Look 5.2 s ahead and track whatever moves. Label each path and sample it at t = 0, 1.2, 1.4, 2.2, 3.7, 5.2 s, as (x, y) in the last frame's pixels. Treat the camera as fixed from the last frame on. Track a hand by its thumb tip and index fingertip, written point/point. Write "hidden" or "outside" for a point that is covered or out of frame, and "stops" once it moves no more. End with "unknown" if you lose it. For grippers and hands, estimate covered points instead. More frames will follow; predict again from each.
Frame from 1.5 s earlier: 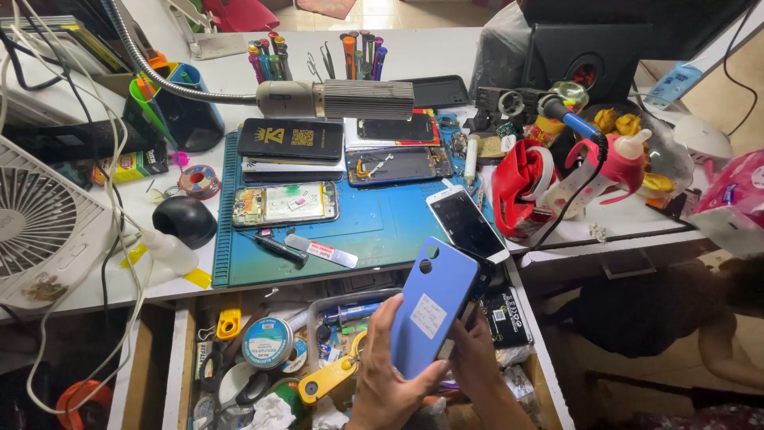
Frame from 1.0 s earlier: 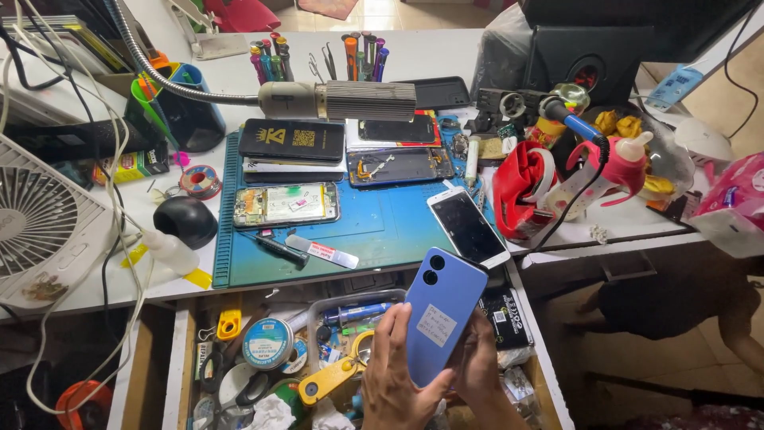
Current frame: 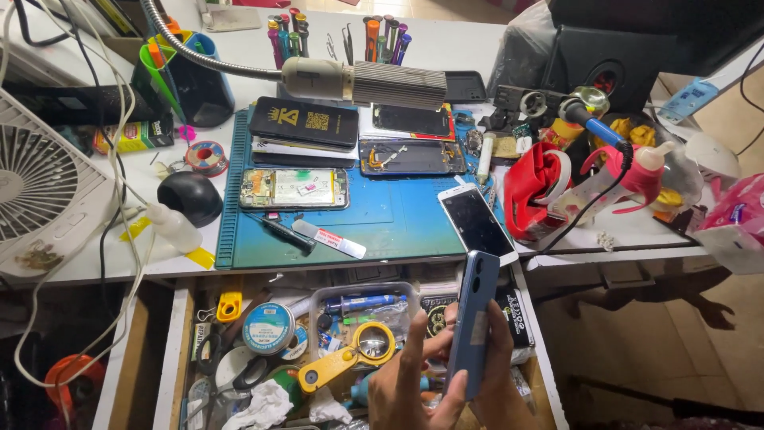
blue phone back cover: (474, 325) (424, 302) (409, 292) (343, 259) (361, 270) (458, 247)
opened phone body with exposed battery: (458, 322) (453, 312) (451, 307) (408, 233) stops
left hand: (462, 370)/(415, 314) (434, 354)/(376, 269) (414, 333)/(377, 267) (362, 311)/(315, 253) (396, 309)/(317, 263) (372, 238)/(367, 235)
right hand: (491, 300)/(450, 322) (455, 305)/(442, 289) (453, 304)/(448, 288) (408, 235)/(405, 197) (386, 289)/(371, 270) (473, 262)/(470, 211)

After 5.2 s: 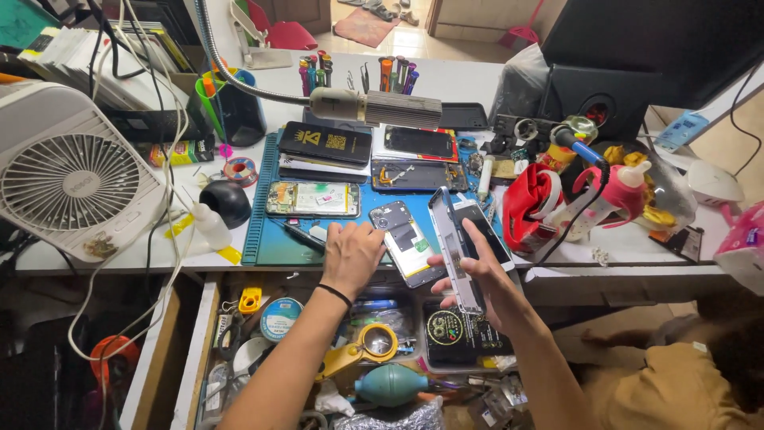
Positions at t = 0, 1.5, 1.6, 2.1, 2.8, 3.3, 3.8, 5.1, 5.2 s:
blue phone back cover: (455, 251) (459, 252) (458, 252) (457, 257) (450, 253) (445, 249) (425, 236) (409, 225) (409, 223)
left hand: (381, 248)/(376, 244) (379, 249)/(375, 247) (380, 249)/(377, 246) (378, 241)/(378, 245) (392, 235)/(396, 233) (391, 236)/(393, 225) (395, 224)/(392, 217) stops
right hand: (466, 260)/(467, 222) (464, 265)/(475, 220) (464, 266)/(475, 221) (460, 269)/(471, 223) (441, 270)/(469, 220) (436, 264)/(463, 216) (419, 250)/(446, 207) (396, 241)/(424, 193) (394, 239)/(423, 194)

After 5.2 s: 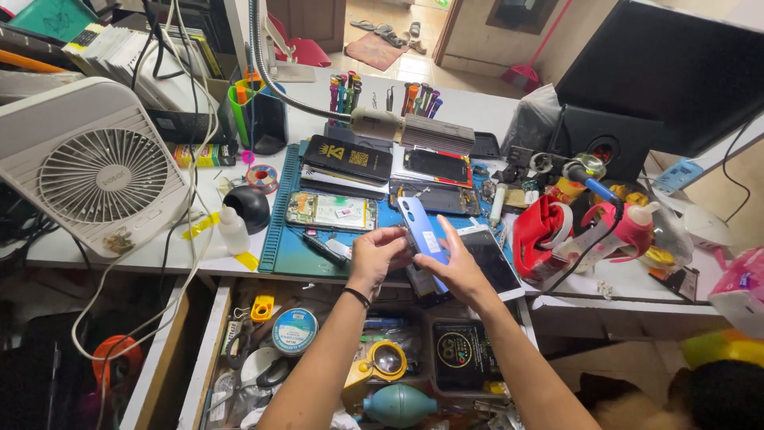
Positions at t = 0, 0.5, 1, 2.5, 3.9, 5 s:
left hand: (411, 240)/(407, 230) (413, 247)/(406, 232) (415, 247)/(407, 232) (403, 246)/(407, 225) (414, 255)/(408, 226) (404, 250)/(410, 227)

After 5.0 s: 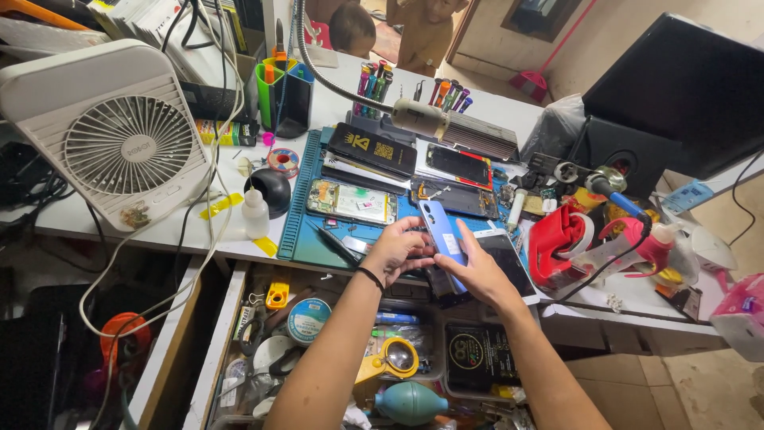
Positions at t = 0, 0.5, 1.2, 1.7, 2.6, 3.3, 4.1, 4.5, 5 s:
blue phone back cover: (443, 241) (443, 240) (446, 238) (457, 234) (457, 235) (446, 237) (468, 228) (501, 244) (505, 244)
left hand: (424, 247)/(430, 224) (427, 244)/(433, 223) (426, 246)/(432, 232) (443, 250)/(433, 238) (429, 241)/(427, 233) stops
right hand: (430, 256)/(457, 221) (431, 253)/(457, 221) (438, 250)/(458, 219) (448, 243)/(470, 216) (449, 246)/(470, 215) (437, 252)/(457, 215) (468, 233)/(474, 208) (534, 247)/(485, 233) (533, 248)/(493, 230)

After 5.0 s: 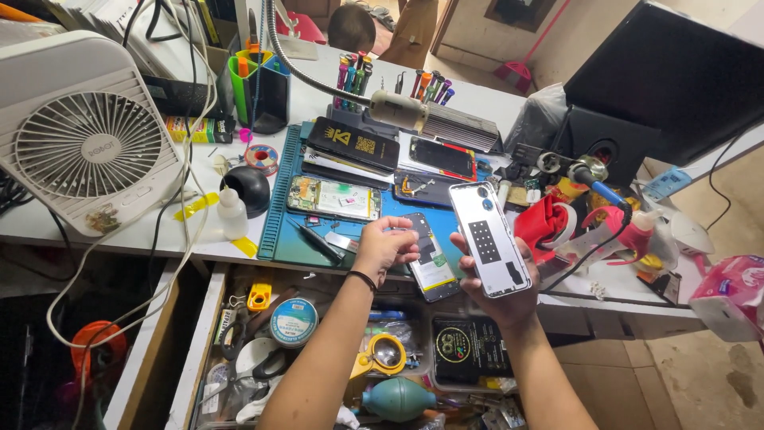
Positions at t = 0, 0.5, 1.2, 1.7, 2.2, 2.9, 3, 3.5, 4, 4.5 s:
blue phone back cover: (489, 239) (488, 236) (487, 256) (484, 265) (484, 265) (487, 265) (488, 265) (451, 240) (430, 236) (424, 234)
left hand: (418, 237)/(410, 227) (418, 238)/(412, 228) (418, 236)/(411, 227) (419, 236)/(412, 228) (418, 236)/(412, 228) (417, 236)/(412, 228) (418, 236)/(412, 228) (416, 238)/(409, 228) (418, 241)/(406, 218) (417, 239)/(401, 213)
right hand: (517, 242)/(477, 225) (517, 238)/(473, 222) (515, 257)/(472, 243) (511, 263)/(466, 253) (511, 264)/(465, 248) (515, 265)/(469, 246) (516, 265)/(470, 245) (441, 252)/(472, 216) (426, 252)/(450, 216) (424, 249)/(438, 218)

